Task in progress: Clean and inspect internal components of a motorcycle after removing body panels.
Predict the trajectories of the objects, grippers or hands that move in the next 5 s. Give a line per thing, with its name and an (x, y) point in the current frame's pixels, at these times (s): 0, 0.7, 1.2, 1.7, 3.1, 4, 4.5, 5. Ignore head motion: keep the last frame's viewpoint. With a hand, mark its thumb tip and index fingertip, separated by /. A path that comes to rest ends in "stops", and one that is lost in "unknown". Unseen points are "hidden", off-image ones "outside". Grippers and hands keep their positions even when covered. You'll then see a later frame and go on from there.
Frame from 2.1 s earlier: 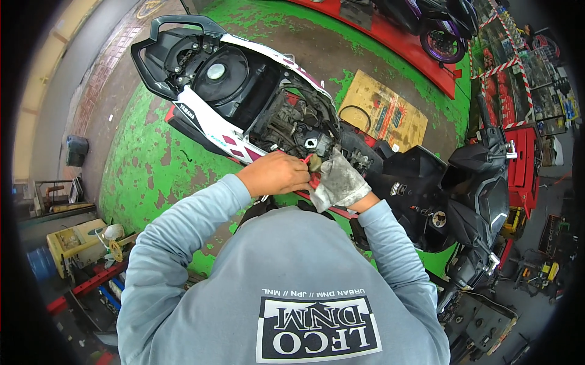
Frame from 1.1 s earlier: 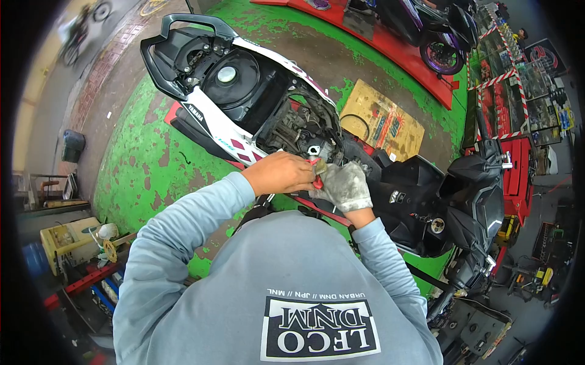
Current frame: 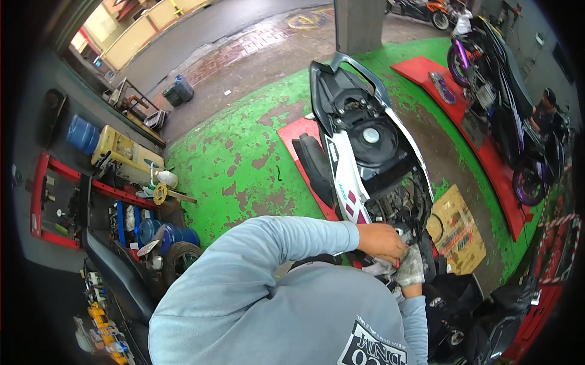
red battery cable with terminal boot: (399, 259) (400, 261) (407, 242) (407, 247) (416, 246) (414, 249) (413, 250) (422, 237)
left hand: (392, 264)/(393, 255) (389, 266)/(393, 259) (397, 261)/(400, 253) (399, 267)/(402, 260) (405, 256)/(408, 250) (401, 258)/(406, 252) (407, 249)/(412, 247) (415, 241)/(420, 234)
right hand: (396, 251)/(395, 241) (400, 264)/(405, 261) (406, 257)/(410, 247) (409, 253)/(409, 245) (407, 252)/(411, 241) (404, 258)/(413, 244) (414, 255)/(418, 244) (433, 235)/(420, 234)

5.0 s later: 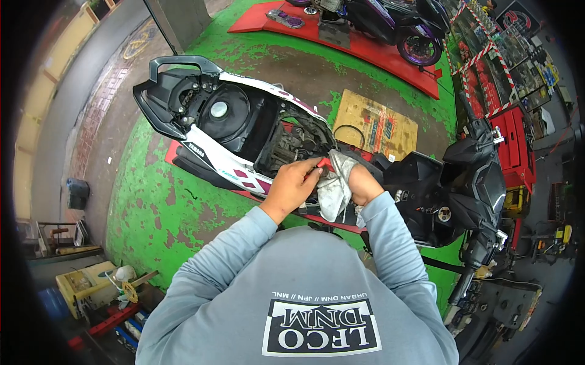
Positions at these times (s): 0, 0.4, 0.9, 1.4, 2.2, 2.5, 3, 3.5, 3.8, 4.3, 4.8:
dirty white rag: (335, 184) (350, 168) (334, 168) (344, 174) (339, 169) (343, 177) (339, 173) (336, 176) (340, 177) (333, 185) (355, 186)
red battery cable with terminal boot: (324, 163) (318, 163) (317, 172) (329, 172) (325, 175) (324, 171) (323, 174) (323, 177) (322, 179) (319, 179) (324, 186)
left hand: (319, 171)/(320, 161) (310, 166)/(312, 174) (318, 172)/(318, 183) (322, 174)/(318, 177) (322, 179)/(320, 178) (319, 177)/(319, 175) (325, 186)/(321, 187) (323, 183)/(321, 183) (314, 185)/(316, 180) (315, 183)/(319, 180) (320, 189)/(321, 184)
right hand: (335, 153)/(323, 161) (336, 169)/(333, 156) (323, 172)/(325, 156) (357, 156)/(342, 159) (341, 163)/(336, 158) (326, 174)/(332, 162) (335, 170)/(329, 172) (323, 180)/(325, 167) (347, 163)/(334, 166) (322, 184)/(323, 170) (338, 186)/(337, 175)

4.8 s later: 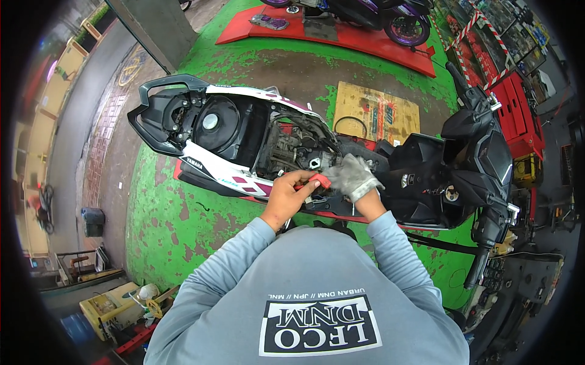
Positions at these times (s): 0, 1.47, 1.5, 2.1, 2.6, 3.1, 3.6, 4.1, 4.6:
dirty white rag: (353, 176) (337, 178) (332, 179) (335, 182) (344, 181) (358, 185) (347, 181) (351, 180) (362, 188)
red battery cable with terminal boot: (319, 181) (304, 169) (305, 170) (318, 168) (328, 171) (331, 178) (331, 172) (332, 183) (336, 199)
small dark scrap: hidden hidden hidden hidden hidden hidden hidden (204, 203) (183, 203)
left hand: (316, 184)/(316, 179) (302, 164)/(311, 167) (303, 163)/(312, 166) (313, 170)/(318, 169) (320, 180)/(325, 170) (305, 172)/(309, 173) (273, 199)/(274, 195) (200, 204)/(198, 202) (179, 203)/(177, 199)
right hand: (335, 179)/(333, 168) (319, 179)/(318, 173) (316, 180)/(315, 172) (319, 179)/(317, 172) (337, 175)/(336, 165) (348, 179)/(350, 164) (363, 167)/(351, 162) (364, 164)/(354, 157) (364, 183)/(367, 169)

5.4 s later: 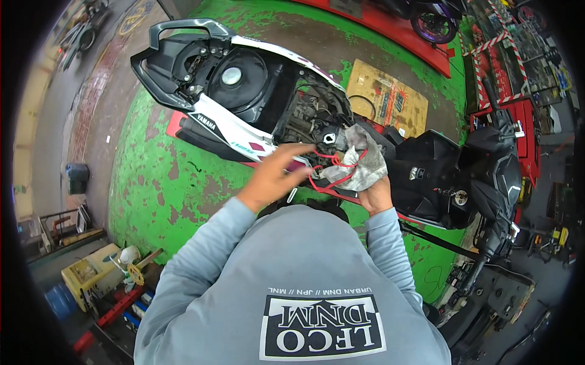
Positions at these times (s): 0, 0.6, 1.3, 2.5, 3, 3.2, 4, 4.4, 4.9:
dirty white rag: (361, 162) (375, 160) (366, 174) (351, 156) (352, 160) (351, 162) (350, 159) (352, 165) (347, 162)
red battery cable with terminal boot: (342, 173) (363, 155) (350, 139) (350, 139) (361, 147) (358, 143) (351, 141) (352, 151) (354, 146)
left hand: (305, 173)/(305, 150) (349, 179)/(348, 157) (333, 152)/(333, 149) (338, 171)/(341, 166) (336, 170)/(338, 164) (341, 173)/(343, 168) (338, 172)/(338, 168) (334, 171)/(335, 166) (334, 170)/(334, 166)
right hand: (364, 164)/(365, 146) (389, 156)/(377, 145) (385, 165)/(368, 159) (350, 150)/(344, 145) (351, 163)/(347, 151) (354, 157)/(347, 153) (354, 154)/(349, 148) (355, 161)/(349, 150) (351, 158)/(345, 151)

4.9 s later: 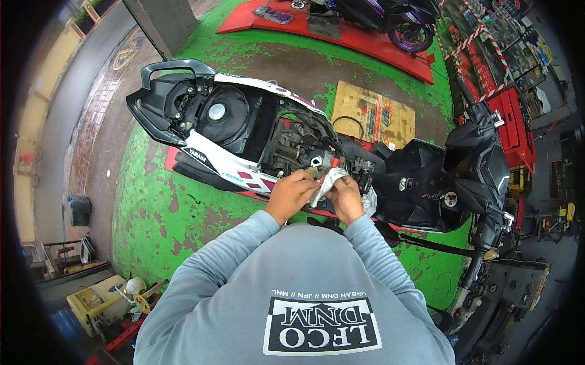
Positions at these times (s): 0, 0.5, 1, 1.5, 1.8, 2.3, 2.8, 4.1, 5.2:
dirty white rag: (330, 181) (337, 180) (330, 195) (335, 185) (337, 181) (333, 182) (334, 181) (328, 179) (330, 184)
left hand: (316, 189)/(316, 185) (320, 197)/(321, 192) (319, 190)/(320, 182) (319, 192)/(318, 185) (321, 196)/(321, 190) (320, 194)/(322, 187) (316, 190)/(319, 183) (307, 189)/(312, 179) (311, 192)/(308, 163)
right hand: (333, 177)/(327, 171) (333, 180)/(334, 186) (337, 183)/(330, 182) (340, 182)/(332, 171) (337, 179)/(331, 178) (336, 175)/(328, 171) (345, 175)/(334, 171) (327, 177)/(323, 171) (337, 175)/(328, 174)

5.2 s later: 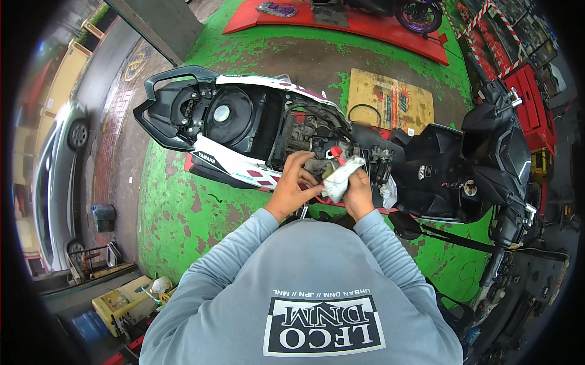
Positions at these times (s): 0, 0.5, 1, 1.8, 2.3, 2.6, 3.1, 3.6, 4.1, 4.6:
dirty white rag: (341, 177) (353, 175) (353, 179) (338, 165) (337, 159) (334, 155) (348, 155) (344, 161) (312, 166) (310, 176)
red battery cable with terminal boot: (335, 155) (334, 172) (336, 167) (330, 149) (325, 148) (322, 146) (291, 140) (288, 146) (302, 156) (308, 163)
left hand: (320, 187)/(315, 158) (330, 188)/(329, 159) (321, 184)/(329, 160) (314, 173)/(322, 153) (315, 159)/(315, 155) (311, 154)/(313, 147) (285, 151)/(291, 140) (280, 158)/(287, 147) (291, 171)/(297, 159) (300, 159)/(303, 159)
right hand: (347, 168)/(338, 167) (368, 169)/(351, 164) (361, 174)/(352, 164) (326, 163)/(324, 149) (325, 156)/(319, 149) (321, 157)/(319, 151) (346, 157)/(343, 153) (332, 167)/(331, 157) (305, 160)/(301, 156) (307, 179)/(300, 168)

